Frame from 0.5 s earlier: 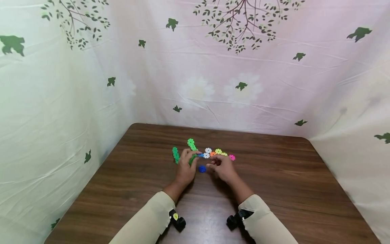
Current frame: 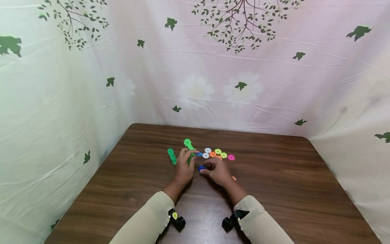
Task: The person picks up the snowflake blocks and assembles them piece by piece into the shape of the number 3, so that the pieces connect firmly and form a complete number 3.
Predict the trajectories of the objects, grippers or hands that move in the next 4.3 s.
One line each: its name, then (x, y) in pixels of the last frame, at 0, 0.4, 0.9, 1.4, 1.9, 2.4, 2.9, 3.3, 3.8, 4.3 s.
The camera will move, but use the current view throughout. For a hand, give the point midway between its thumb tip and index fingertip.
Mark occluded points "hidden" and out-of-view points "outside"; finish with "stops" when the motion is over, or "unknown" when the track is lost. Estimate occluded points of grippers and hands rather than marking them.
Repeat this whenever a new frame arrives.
dark blue snowflake block: (202, 168) (202, 168) (205, 167) (208, 158) (207, 157) (206, 157) (207, 157) (205, 158) (207, 157) (204, 158)
right hand: (205, 170) (205, 172) (207, 169) (211, 163) stops

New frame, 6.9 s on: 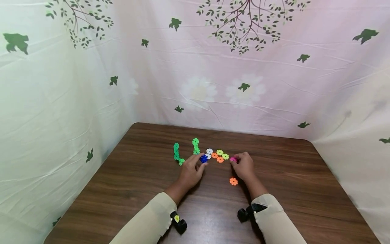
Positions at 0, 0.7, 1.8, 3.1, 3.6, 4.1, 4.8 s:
pink snowflake block: (233, 160) (231, 158) (219, 158) (214, 160) stops
right hand: (236, 161) (233, 161) (220, 161) (215, 164) stops

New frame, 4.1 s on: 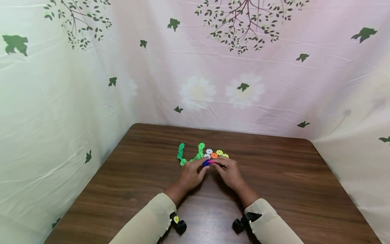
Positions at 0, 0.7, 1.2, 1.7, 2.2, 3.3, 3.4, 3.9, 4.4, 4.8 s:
yellow snowflake block: (225, 156) (225, 156) (225, 156) (225, 156) (225, 156) (225, 159) (226, 159) (229, 160) (227, 158) (217, 160)
right hand: (214, 165) (214, 164) (215, 167) (221, 160) (227, 161) (230, 159) (230, 159) (234, 162) (231, 158) (221, 160)

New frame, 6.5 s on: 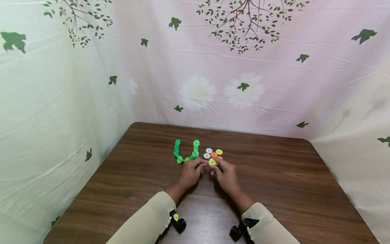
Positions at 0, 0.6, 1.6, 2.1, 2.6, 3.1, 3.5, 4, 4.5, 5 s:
right hand: (214, 163) (214, 163) (216, 160) (214, 163) (219, 160) (224, 157) (226, 155) (226, 154) (225, 151) (223, 151)

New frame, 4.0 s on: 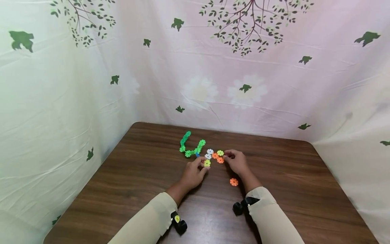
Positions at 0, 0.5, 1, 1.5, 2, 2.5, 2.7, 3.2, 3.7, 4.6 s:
yellow snowflake block: (220, 153) (220, 153) (220, 152) (225, 153) (228, 155) (225, 156) (225, 156) (222, 158) (217, 159) (212, 161)
right hand: (228, 156) (226, 152) (224, 153) (229, 155) (231, 156) (229, 159) (229, 159) (225, 160) (219, 162) (215, 164)

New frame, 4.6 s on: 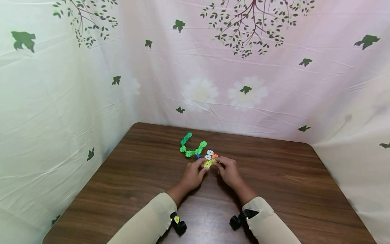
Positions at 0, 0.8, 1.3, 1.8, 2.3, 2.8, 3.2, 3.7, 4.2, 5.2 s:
right hand: (215, 165) (215, 165) (213, 166) (214, 165) (213, 166) (217, 165) (225, 170) (230, 178) (233, 184) (234, 181)

